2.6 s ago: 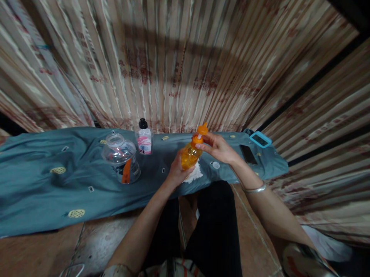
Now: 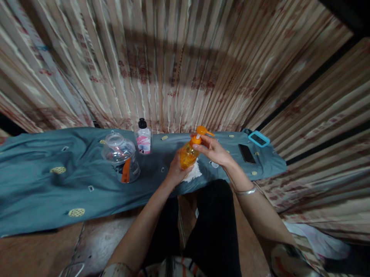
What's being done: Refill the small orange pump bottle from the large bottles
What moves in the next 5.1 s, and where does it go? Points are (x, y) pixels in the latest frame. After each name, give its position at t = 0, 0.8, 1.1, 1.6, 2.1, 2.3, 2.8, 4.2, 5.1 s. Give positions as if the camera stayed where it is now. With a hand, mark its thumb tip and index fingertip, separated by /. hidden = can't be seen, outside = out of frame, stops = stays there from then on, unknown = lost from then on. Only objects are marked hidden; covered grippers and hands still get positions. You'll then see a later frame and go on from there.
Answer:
white tissue: (193, 172) (193, 172) (193, 172) (193, 172) (193, 172) (193, 172) (193, 172) (193, 172) (199, 167)
right hand: (190, 145)/(191, 140) (189, 146)/(193, 134) (189, 141)/(194, 139) (190, 140)/(193, 138) (191, 142)/(193, 138) (190, 144)/(191, 137) (190, 142)/(190, 137) (196, 152)/(197, 147) (203, 161)/(203, 161)

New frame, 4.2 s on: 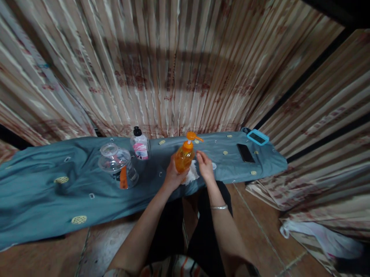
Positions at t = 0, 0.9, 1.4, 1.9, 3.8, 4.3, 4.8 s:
orange translucent bottle: (184, 158) (181, 156) (180, 156) (179, 165) (180, 162) stops
white tissue: (191, 175) (196, 170) (186, 159) (184, 153) (188, 150) (190, 153) (191, 156)
right hand: (192, 156)/(193, 151) (199, 165)/(200, 164) (187, 155)/(190, 150) (177, 146)/(181, 147) (179, 137)/(175, 139) unknown

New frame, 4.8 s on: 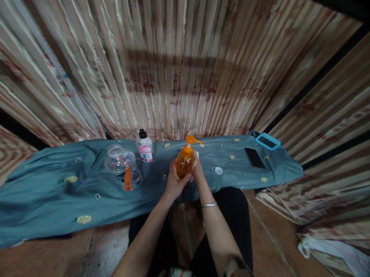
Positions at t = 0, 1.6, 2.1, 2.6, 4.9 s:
orange pump head: (190, 143) (184, 148) (180, 150) (188, 142) (195, 145)
white tissue: (196, 158) (190, 157) (188, 185) (194, 191) (206, 157)
left hand: (190, 174)/(180, 159) (190, 178)/(172, 158) (188, 177)/(173, 161) (194, 178)/(178, 159) (186, 177)/(178, 163)
right hand: (189, 151)/(186, 152) (187, 146)/(182, 147) (182, 165)/(179, 164) (187, 169)/(182, 169) (188, 172)/(191, 165)

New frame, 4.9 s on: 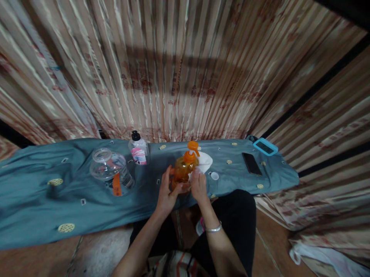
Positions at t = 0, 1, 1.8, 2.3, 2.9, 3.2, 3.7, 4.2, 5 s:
orange translucent bottle: (184, 172) (188, 171) (174, 158) (194, 149) (206, 143) stops
orange pump head: (192, 150) (199, 149) (177, 128) (206, 126) (216, 127) (217, 125) stops
white tissue: (203, 162) (200, 179) (186, 182) (188, 187) (188, 187) (188, 187) (188, 183) (179, 185) (178, 189)
left hand: (181, 184)/(173, 168) (191, 182)/(180, 169) (180, 170)/(166, 158) (197, 162)/(186, 149) (204, 158)/(198, 142) (189, 162)/(184, 150) (178, 182)/(179, 173) (166, 180)/(166, 172) (167, 190)/(171, 182)
right hand: (184, 177)/(187, 170) (191, 176)/(189, 174) (192, 177)/(196, 172) (186, 166)/(192, 157) (200, 154)/(203, 151) (201, 152)/(204, 150) (202, 156)/(206, 151) (190, 178)/(192, 173) (141, 152)/(146, 144)

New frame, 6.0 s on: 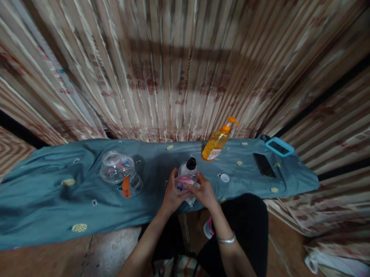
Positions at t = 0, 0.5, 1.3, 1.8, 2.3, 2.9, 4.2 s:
black bottle cap: (191, 164) (191, 164) (190, 165) (190, 165) (190, 165) (191, 165) (211, 165)
right hand: (184, 183)/(187, 173) (184, 167)/(189, 160) (188, 170)/(190, 161) (186, 171)/(190, 159) (183, 170)/(193, 159) (186, 168)/(191, 161) (206, 164)/(208, 162)

